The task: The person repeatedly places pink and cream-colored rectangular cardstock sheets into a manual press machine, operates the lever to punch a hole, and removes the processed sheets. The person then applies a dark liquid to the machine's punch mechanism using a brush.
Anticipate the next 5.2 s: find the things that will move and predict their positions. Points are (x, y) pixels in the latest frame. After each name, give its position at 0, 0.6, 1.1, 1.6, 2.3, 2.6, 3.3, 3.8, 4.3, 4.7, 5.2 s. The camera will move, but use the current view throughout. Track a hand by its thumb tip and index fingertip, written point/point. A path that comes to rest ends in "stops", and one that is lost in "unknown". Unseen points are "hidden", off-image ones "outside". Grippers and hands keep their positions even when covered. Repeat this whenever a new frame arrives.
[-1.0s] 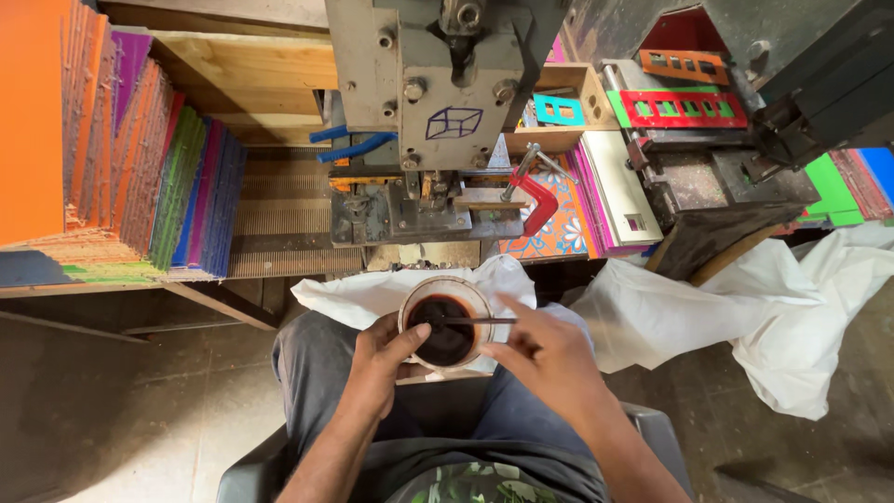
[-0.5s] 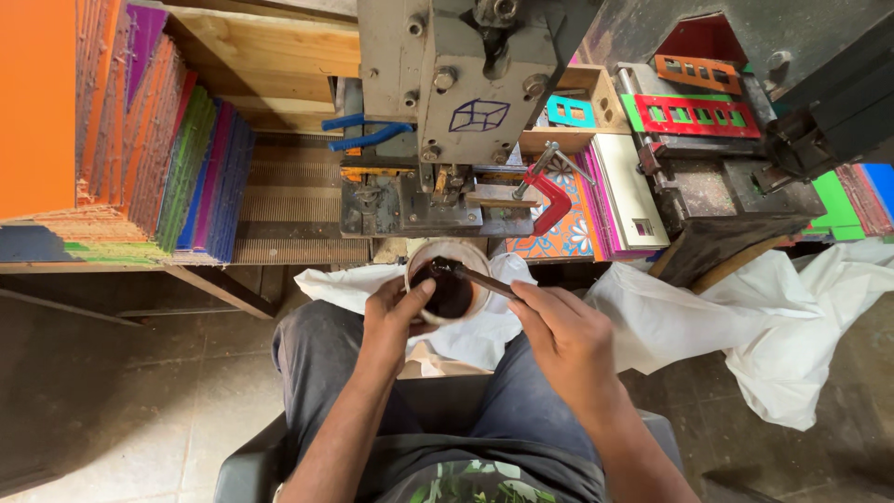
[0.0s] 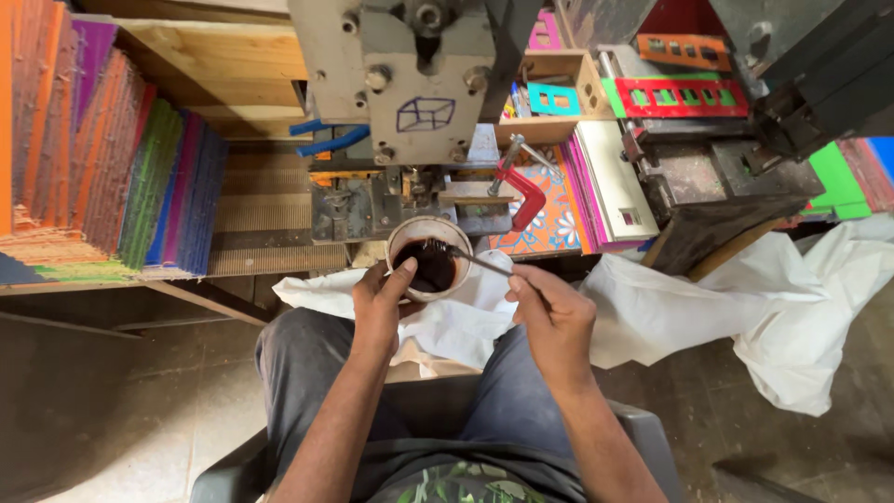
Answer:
small white plastic cup: (429, 258) (429, 252) (435, 250) (424, 254) (414, 264) (425, 284) (391, 288) (391, 284) (397, 281) (388, 296) (391, 281)
thin dark brush: (472, 260) (478, 251) (473, 201) (475, 195) (440, 220) (452, 247) (381, 216) (375, 200) (388, 218) (380, 194) (383, 185)
left hand: (408, 264)/(409, 258) (409, 258)/(413, 257) (411, 254)/(416, 254) (402, 261)/(409, 261) (399, 271)/(406, 271) (401, 283)/(413, 282) (370, 283)/(388, 288) (366, 280)/(388, 283) (363, 278)/(386, 282) stops
right hand: (513, 281)/(511, 268) (529, 263)/(516, 266) (516, 219)/(502, 219) (506, 219)/(496, 215) (436, 261)/(443, 238) (459, 290)/(464, 268) (392, 261)/(385, 242) (382, 248)/(374, 233) (398, 259)/(381, 241) (383, 255)/(384, 241) (392, 240)/(387, 205)

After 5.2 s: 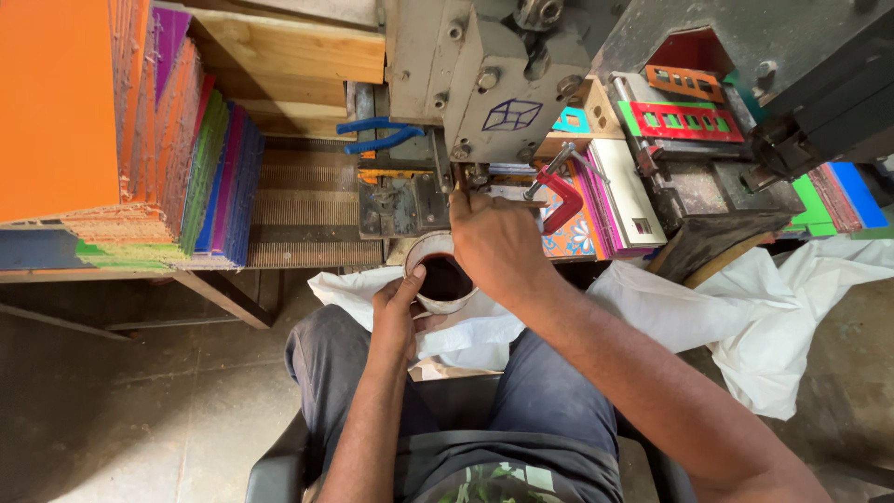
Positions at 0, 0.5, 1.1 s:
small white plastic cup: (440, 274) (453, 269) (504, 257)
thin dark brush: (460, 182) (520, 241) (564, 254)
left hand: (417, 269)/(428, 276) (428, 272)/(435, 274) (476, 256)/(480, 256)
right hand: (463, 228)/(461, 198) (538, 276)/(541, 250) (569, 263)/(574, 248)

